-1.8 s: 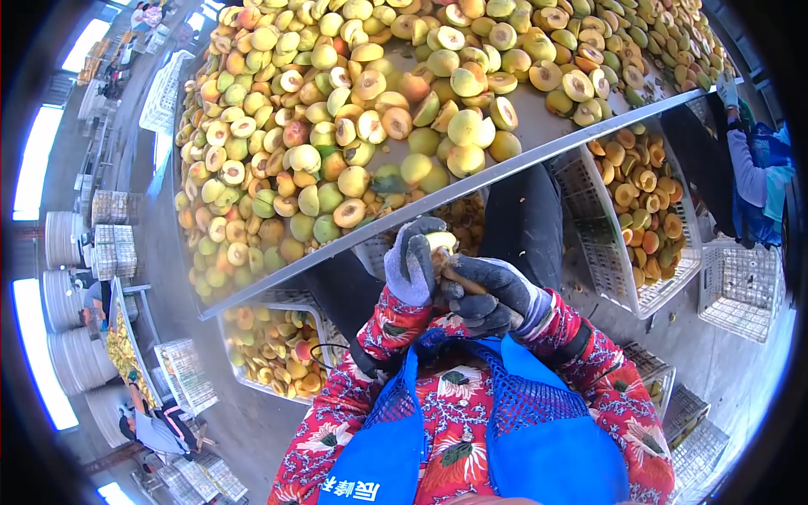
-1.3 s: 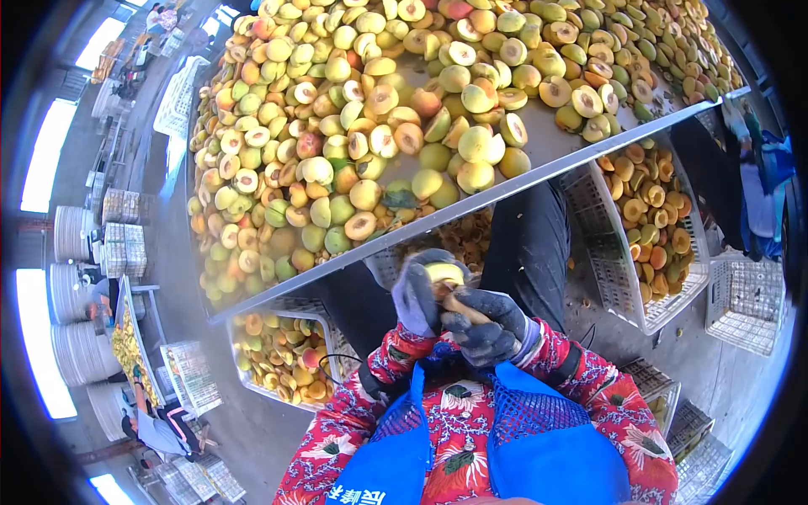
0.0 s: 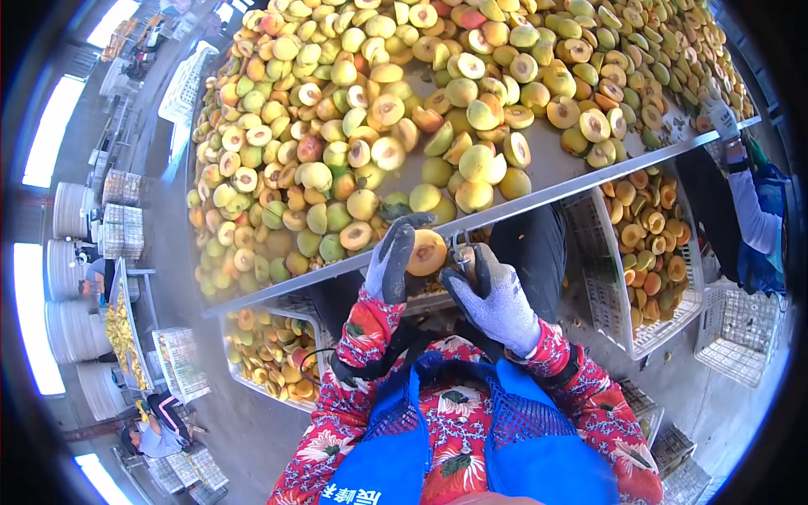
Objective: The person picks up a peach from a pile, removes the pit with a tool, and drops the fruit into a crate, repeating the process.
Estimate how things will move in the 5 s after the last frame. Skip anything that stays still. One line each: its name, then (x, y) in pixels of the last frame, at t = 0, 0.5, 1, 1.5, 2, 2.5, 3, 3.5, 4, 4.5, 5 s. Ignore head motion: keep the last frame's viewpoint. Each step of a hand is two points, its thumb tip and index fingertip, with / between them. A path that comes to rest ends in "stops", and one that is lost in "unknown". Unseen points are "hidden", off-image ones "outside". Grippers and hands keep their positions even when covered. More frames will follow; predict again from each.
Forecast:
wooden-handled pitting tool: (463, 258) (438, 292) (434, 300) (441, 306) (447, 306) (457, 316) (454, 306) (463, 276) (439, 288) (444, 315) (439, 289)
orange-fleshed peach half: (424, 252) (426, 277) (426, 283) (438, 288) (376, 286) hidden hidden hidden hidden hidden hidden
yellow peach half: (388, 153) (388, 153) (388, 153) (388, 153) (388, 153) (388, 153) (388, 153) (394, 179) (423, 271) (438, 283) (302, 308)
left hand: (416, 237)/(426, 222) (424, 268)/(428, 259) (418, 270)/(421, 264) (427, 267)/(435, 273) (373, 287)/(360, 269) (312, 342)/(296, 331) (311, 214)/(300, 209) (403, 187)/(395, 165) (426, 267)/(427, 253) (427, 267)/(437, 264) (310, 300)/(298, 295)
right hand: (451, 276)/(464, 261) (434, 307)/(453, 301) (428, 316)/(445, 309) (438, 307)/(440, 322) (456, 286)/(447, 314) (457, 299)/(448, 323) (457, 296)/(449, 319) (460, 291)/(463, 289) (436, 300)/(451, 294) (444, 299)/(439, 329) (445, 285)/(439, 313)

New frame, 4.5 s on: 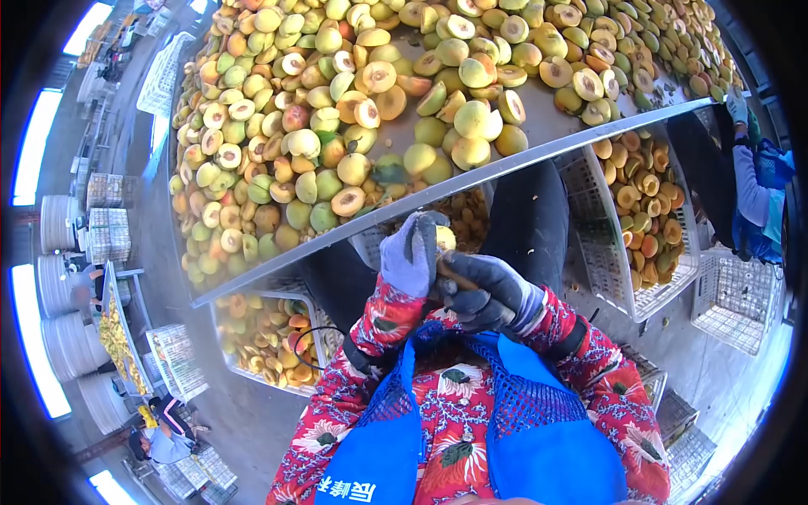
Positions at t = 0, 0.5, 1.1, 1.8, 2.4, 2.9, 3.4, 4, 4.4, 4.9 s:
wooden-handled pitting tool: (452, 274) (443, 249) (464, 237) (428, 248) (436, 258) (441, 262) (440, 261) (449, 287) (460, 251) (427, 260)
yellow peach half: (443, 239) (296, 283) hidden hidden hidden hidden hidden hidden hidden hidden
yellow peach half: (366, 114) (366, 114) (384, 111) (411, 231) (431, 238) (416, 242) (432, 235) (436, 246) (397, 235) (389, 247)
left hand: (430, 223)/(440, 221) (303, 273)/(290, 270) (389, 131)/(369, 114) (418, 228)/(405, 213) (415, 228)/(420, 224) (386, 221)/(417, 210) (422, 240)/(427, 220) (421, 229)/(433, 233) (386, 224)/(403, 216) (380, 233)/(406, 221)
right hand: (450, 256)/(448, 289) (449, 244)/(444, 274) (463, 249)/(467, 252) (424, 261)/(433, 257) (436, 264)/(438, 285) (440, 278)/(449, 274) (443, 257)/(434, 290) (443, 259)/(433, 288) (471, 235)/(464, 267) (424, 276)/(430, 271)

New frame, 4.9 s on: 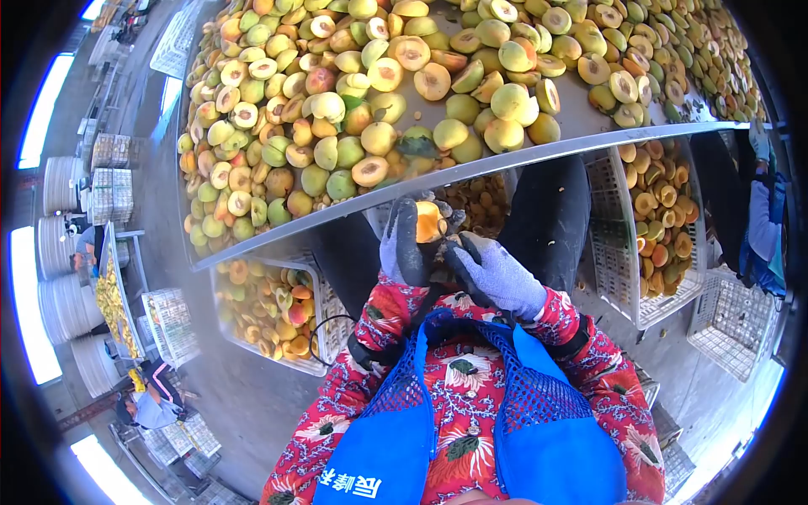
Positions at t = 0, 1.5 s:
left hand: (407, 206)/(434, 197) (255, 198)/(249, 195)
right hand: (448, 256)/(453, 252) (451, 238)/(452, 261)

